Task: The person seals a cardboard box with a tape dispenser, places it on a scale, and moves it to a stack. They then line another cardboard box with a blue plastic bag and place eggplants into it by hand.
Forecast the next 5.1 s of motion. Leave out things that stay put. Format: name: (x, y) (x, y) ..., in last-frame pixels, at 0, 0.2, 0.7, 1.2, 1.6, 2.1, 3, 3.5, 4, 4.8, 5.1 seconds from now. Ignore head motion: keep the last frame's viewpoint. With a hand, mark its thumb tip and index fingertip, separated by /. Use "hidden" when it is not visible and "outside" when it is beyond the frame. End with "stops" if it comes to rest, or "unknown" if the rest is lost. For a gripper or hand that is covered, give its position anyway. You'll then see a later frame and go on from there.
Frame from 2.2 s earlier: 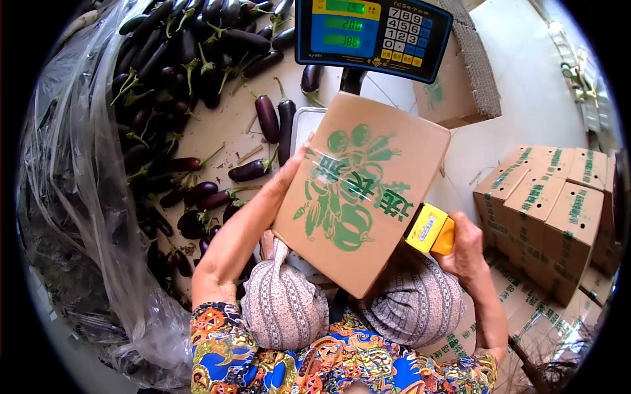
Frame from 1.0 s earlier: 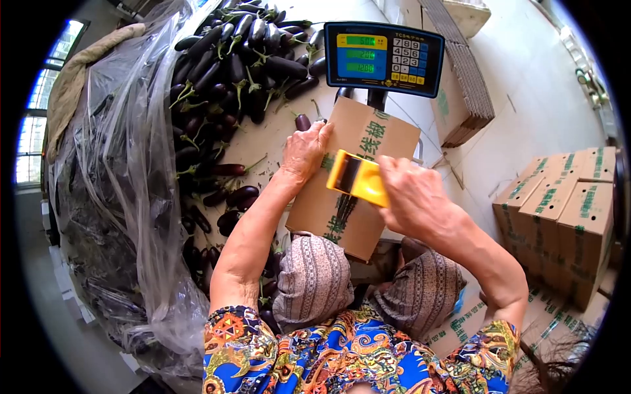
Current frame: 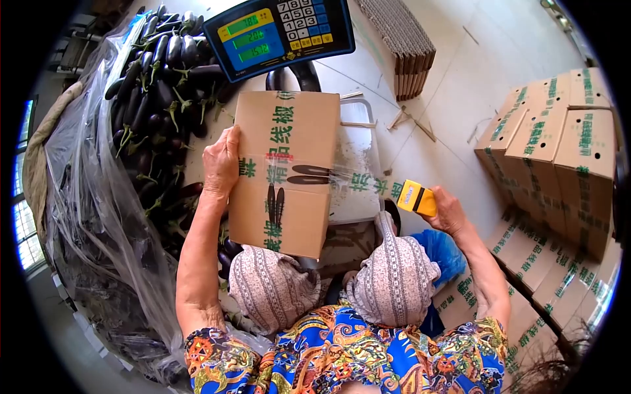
cardboard box sealed with green-printed tape: (286, 172) (287, 174) (293, 171) (289, 169) (283, 167) (283, 166) (340, 190) (312, 193) (327, 185) (325, 182) (323, 180)
yellow tape dispenser: (419, 200) (399, 190) (370, 174) (366, 171) (398, 181) (420, 182) (381, 152) (354, 154) (407, 192) (383, 204) (382, 202)
left hand: (235, 126)/(237, 126) (237, 127)/(240, 126) (262, 133)/(245, 106) (325, 148)/(322, 108) (327, 149)/(326, 107) (254, 138)/(238, 115) (256, 177)/(262, 175) (247, 183)/(257, 184) (265, 139)/(251, 121) (339, 152)/(319, 139) (331, 153)/(315, 136)
right hand: (421, 209)/(430, 192) (412, 203)/(411, 184) (359, 180)/(360, 171) (368, 181)/(366, 165) (404, 197)/(415, 180) (420, 184)/(421, 165) (375, 144)/(374, 133) (362, 152)/(350, 129) (416, 189)/(406, 163) (381, 201)/(380, 173) (381, 200)/(380, 175)

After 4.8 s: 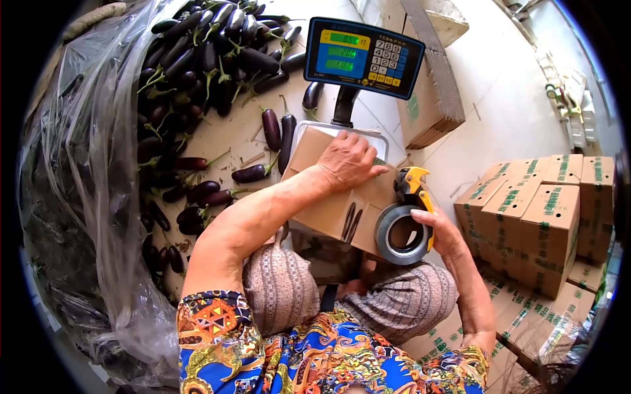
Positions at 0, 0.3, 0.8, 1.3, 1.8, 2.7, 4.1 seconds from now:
yellow tape dispenser: (408, 217) (407, 216) (408, 215) (404, 199) (374, 191) (368, 188) (364, 195)
left hand: (381, 171)/(368, 155) (375, 169)/(367, 151) (345, 145)/(335, 135) (361, 154)/(369, 169) (343, 163)/(348, 171) (230, 128)/(236, 140) (292, 167)/(292, 168)
right hand: (414, 212)/(406, 195) (414, 211)/(406, 196) (415, 211)/(406, 198) (391, 228)/(417, 190) (368, 217)/(392, 183) (367, 215)/(387, 177) (364, 216)/(375, 182)

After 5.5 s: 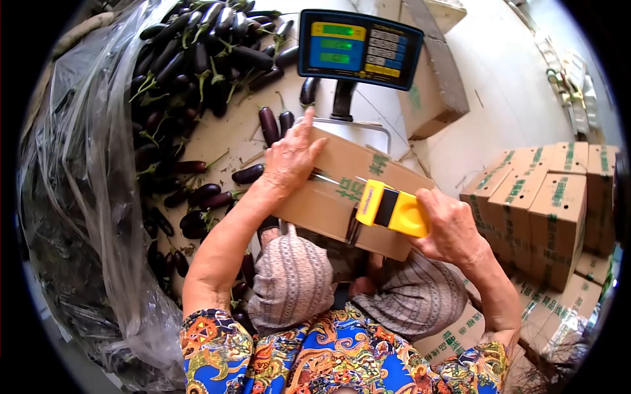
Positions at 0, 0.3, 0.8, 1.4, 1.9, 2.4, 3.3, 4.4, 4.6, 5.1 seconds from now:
cardboard box sealed with green-printed tape: (347, 192) (360, 196) (363, 199) (373, 199) (370, 197) (374, 204) (361, 202) (355, 204) (343, 206) (342, 199)
yellow tape dispenser: (392, 210) (442, 236) (426, 232) (418, 234) (414, 218) (426, 222) stops
left hand: (322, 141)/(309, 109) (322, 140)/(307, 110) (319, 138)/(310, 109) (321, 138)/(312, 110) (323, 136)/(310, 110) (335, 147)/(318, 120) (379, 178)/(390, 148) (302, 140)/(318, 130) (297, 166)/(301, 161) (310, 176)/(304, 170)
right hand: (413, 229)/(421, 200) (445, 249)/(461, 229) (433, 241)/(445, 223) (423, 240)/(434, 229) (405, 208)/(405, 210) (407, 217)/(408, 213) (384, 193)/(400, 162) (446, 183)/(429, 170) (416, 211)/(404, 208) (410, 203)/(391, 200)

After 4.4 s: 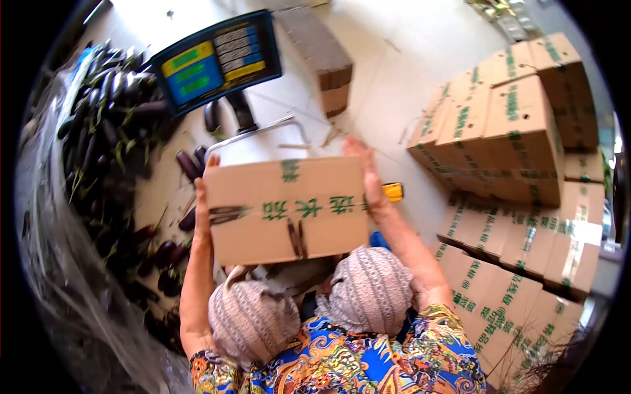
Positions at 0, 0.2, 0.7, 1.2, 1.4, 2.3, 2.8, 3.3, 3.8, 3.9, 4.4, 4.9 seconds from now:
cardboard box sealed with green-printed tape: (288, 210) (286, 211) (287, 207) (422, 152) (541, 152) (588, 151) (578, 115) stops
left hand: (197, 179)/(215, 158) (218, 198)/(225, 189) (236, 200)/(234, 196) (366, 82)/(353, 70) (563, 99)/(532, 78) (560, 129)/(561, 96) (521, 141)/(514, 113) (163, 312)/(161, 305) (214, 330)/(202, 333) (208, 323)/(194, 325) (202, 308)/(190, 304) (221, 307)/(212, 304)
right hand: (364, 151)/(346, 143) (356, 189)/(347, 189) (347, 183)/(328, 188) (468, 188)/(447, 177) (554, 219)/(546, 199) (565, 194)/(569, 203) (517, 201)/(519, 197) (407, 237)/(406, 234) (399, 248)/(400, 243) (400, 248)/(401, 241) (386, 92)/(381, 98) (338, 38)/(335, 42)

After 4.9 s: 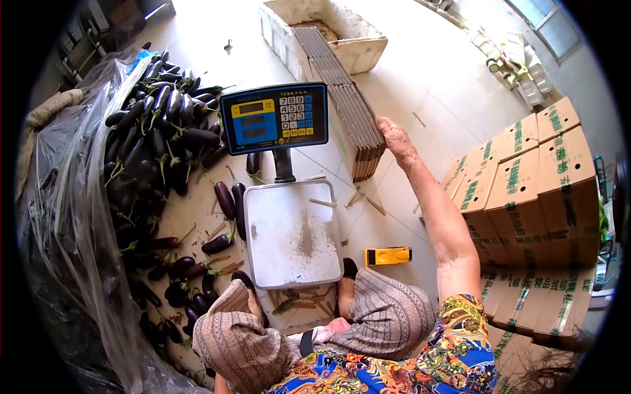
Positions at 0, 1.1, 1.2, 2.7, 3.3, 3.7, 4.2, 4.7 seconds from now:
folding cardboard box with plain flaps: (357, 103) (402, 131) (432, 104) (276, 282) (266, 274) (280, 256) (265, 258) (272, 265)
left hand: (225, 327)/(216, 323) (217, 333)/(217, 329) (216, 333)/(216, 328) (182, 221)/(167, 177) (233, 281)/(224, 236) (176, 302)/(200, 263) (197, 248)/(185, 222) (198, 238)/(201, 226)
right hand: (374, 118)/(372, 119) (430, 164)/(436, 165) (458, 160)/(457, 161) (354, 290)/(360, 285) (291, 288)/(281, 263) (266, 284)/(240, 261) (280, 247)/(270, 239) (295, 279)/(304, 224)

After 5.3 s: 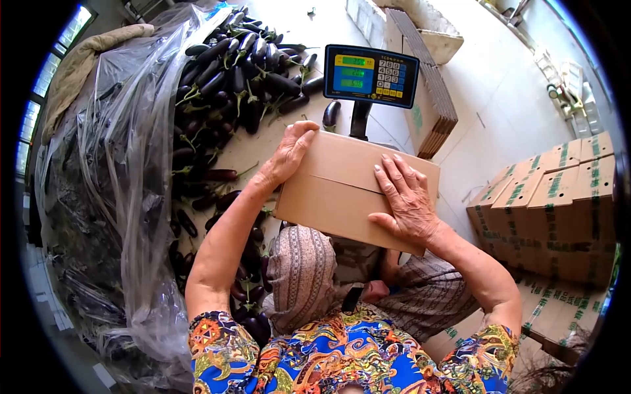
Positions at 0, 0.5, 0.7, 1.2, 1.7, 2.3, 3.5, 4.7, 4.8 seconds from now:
yellow tape dispenser: (449, 234) (449, 234) (449, 234) (435, 229) (448, 226) (421, 151) (355, 165) (343, 164) (336, 169)
folding cardboard box with plain flaps: (355, 190) (354, 189) (364, 186) (372, 190) (371, 190) (359, 185) (335, 187) stops
left hand: (310, 133)/(314, 128) (315, 131)/(313, 124) (316, 128)/(315, 121) (320, 129)/(319, 124) (320, 131)/(320, 125) (314, 132)/(314, 124) (328, 149)/(332, 162) (233, 146)/(237, 154) (234, 150)/(238, 158)

